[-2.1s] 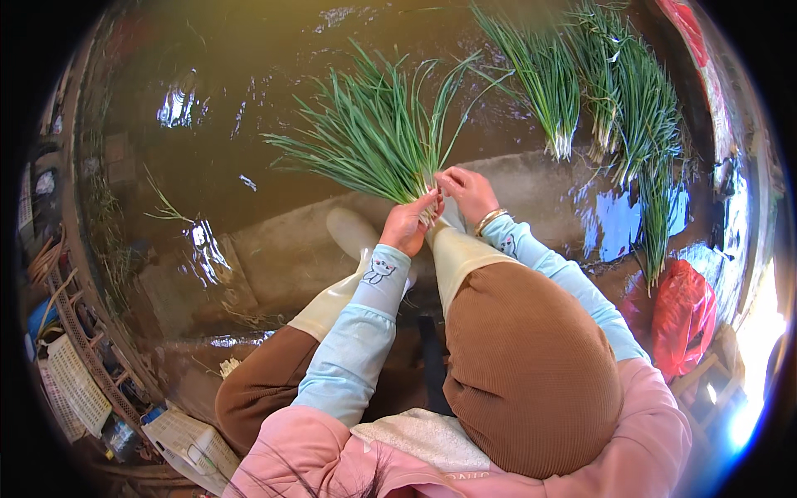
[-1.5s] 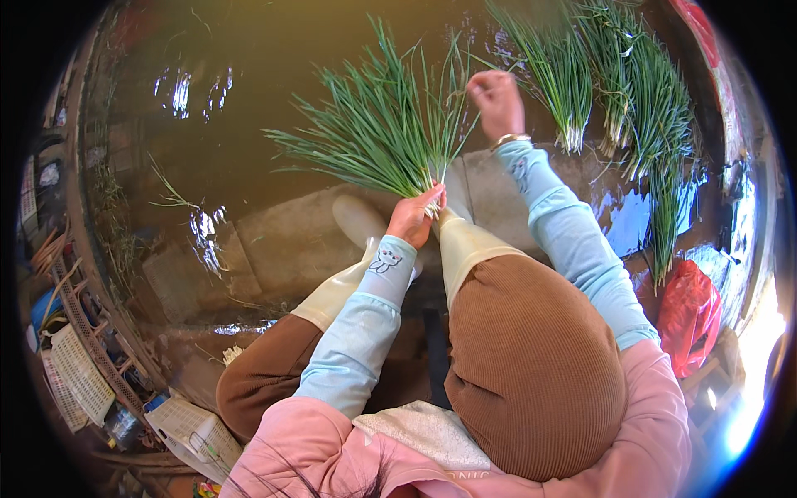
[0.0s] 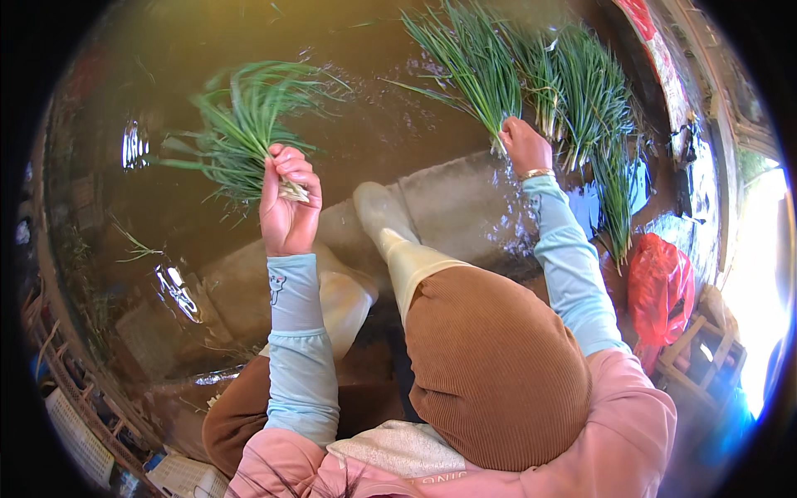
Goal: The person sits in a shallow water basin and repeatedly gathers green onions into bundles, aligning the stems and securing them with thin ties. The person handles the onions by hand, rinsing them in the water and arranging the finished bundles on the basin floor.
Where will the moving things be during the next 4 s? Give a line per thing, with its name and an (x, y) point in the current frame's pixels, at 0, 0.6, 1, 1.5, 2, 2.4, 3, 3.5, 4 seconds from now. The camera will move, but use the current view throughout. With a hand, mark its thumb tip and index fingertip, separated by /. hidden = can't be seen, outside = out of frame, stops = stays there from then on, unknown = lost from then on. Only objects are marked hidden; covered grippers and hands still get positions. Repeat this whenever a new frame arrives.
fanned bunch of green onions: (253, 139) (308, 168) (319, 169) (315, 172) stops
yellowish green onion stalk: hidden (475, 95) (375, 155) (372, 151) (382, 158) (382, 160) (379, 162) (382, 159) (389, 50)
left hand: (273, 165)/(279, 154) (359, 196)/(365, 188) (373, 207)/(383, 201) (373, 209)/(379, 204) (377, 213)/(381, 210) stops
right hand: (502, 136)/(509, 135) (482, 127)/(494, 128) (383, 197)/(394, 199) (400, 186)/(405, 190) (393, 190)/(394, 195) (399, 122)/(396, 112) (387, 192)/(392, 196) (388, 218)/(395, 220) outside

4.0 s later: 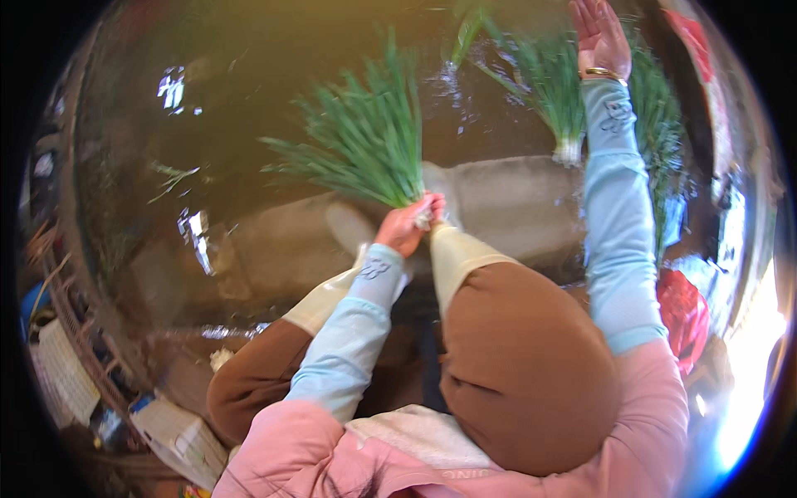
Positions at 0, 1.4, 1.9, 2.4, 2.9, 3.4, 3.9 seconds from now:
fanned bunch of green onions: (370, 147) (376, 144) (369, 149) (358, 141) (378, 134) (368, 136) (349, 140)
single green onion stalk: hidden (436, 127) (436, 131) (463, 91) (450, 113) (460, 99) (562, 65)
left hand: (425, 196)/(430, 194) (429, 192)/(432, 190) (431, 195)/(431, 191) (417, 191)/(414, 186) (422, 180)/(430, 182) (414, 183)/(419, 181) (399, 180)/(405, 176)
right hand: (596, 14)/(583, 5) (453, 168)/(453, 171) (441, 171)/(444, 174) (489, 144)/(495, 142) (437, 163)/(441, 161) (456, 131)/(456, 133) (561, 80)/(555, 80)

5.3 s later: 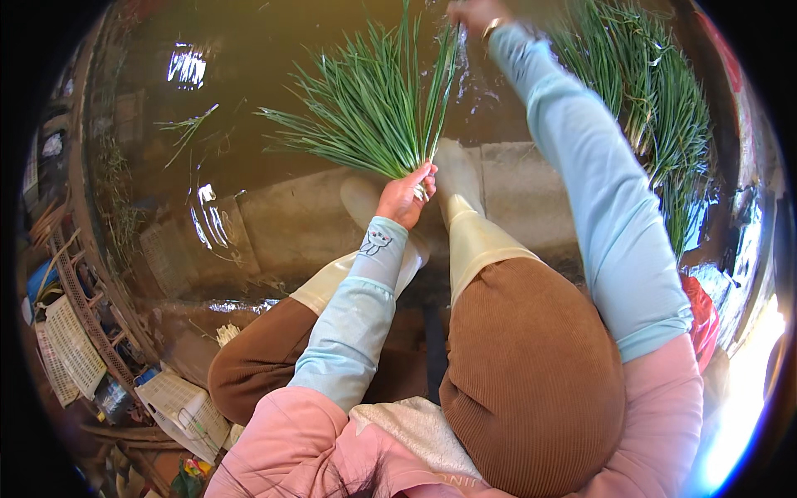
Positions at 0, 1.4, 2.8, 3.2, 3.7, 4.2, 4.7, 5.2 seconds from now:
fanned bunch of green onions: (380, 118) (369, 110) (368, 116) (356, 116) (367, 110) (386, 115) (388, 117) (373, 114)
single green onion stalk: hidden hidden hidden hidden (571, 76) (455, 110) (455, 113) (448, 101)
left hand: (424, 166)/(431, 165) (416, 150)/(422, 148) (424, 155)/(426, 151) (413, 157)/(417, 151) (419, 148)/(428, 141) (447, 166)/(454, 163) (442, 166)/(445, 162) (429, 163)/(435, 161)
right hand: (443, 9)/outside (518, 21)/(502, 11) (436, 159)/(445, 160) (533, 77)/(528, 71) (568, 110)/(578, 111) (456, 145)/(455, 151) (458, 146)/(456, 151) (531, 105)/(532, 103)

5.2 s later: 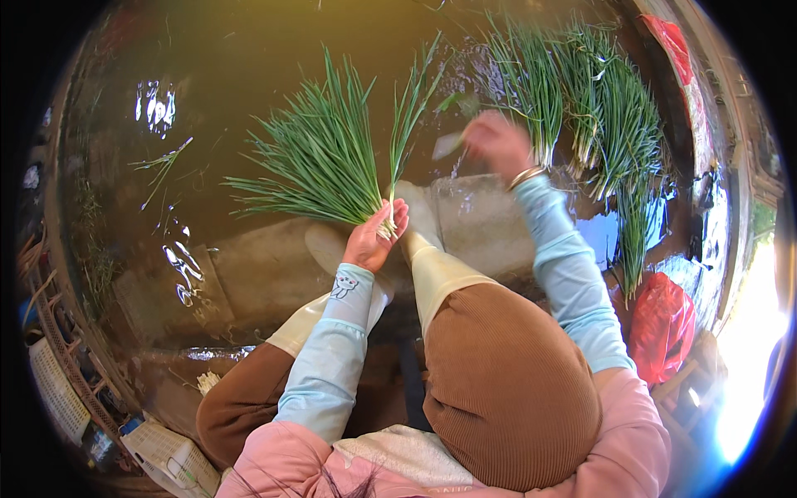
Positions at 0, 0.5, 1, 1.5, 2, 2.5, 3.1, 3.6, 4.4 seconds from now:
fanned bunch of green onions: (330, 162) (347, 158) (351, 158) (346, 154) (353, 160) (345, 160) (353, 146) stops
left hand: (385, 205)/(391, 202) (387, 204)/(401, 198) (402, 209)/(409, 209) (388, 199)/(399, 198) (409, 204)/(413, 201) (402, 204)/(405, 201) (419, 186)/(419, 184) (413, 196)/(414, 194) (415, 196)/(417, 195)
right hand: (477, 139)/(478, 137) (529, 141)/(530, 140) (418, 192)/(422, 189) (540, 139)/(547, 141) (419, 182)/(418, 190) (470, 161)/(466, 168) (422, 138)/(420, 128) (420, 150)/(417, 138) (422, 165)/(421, 159)

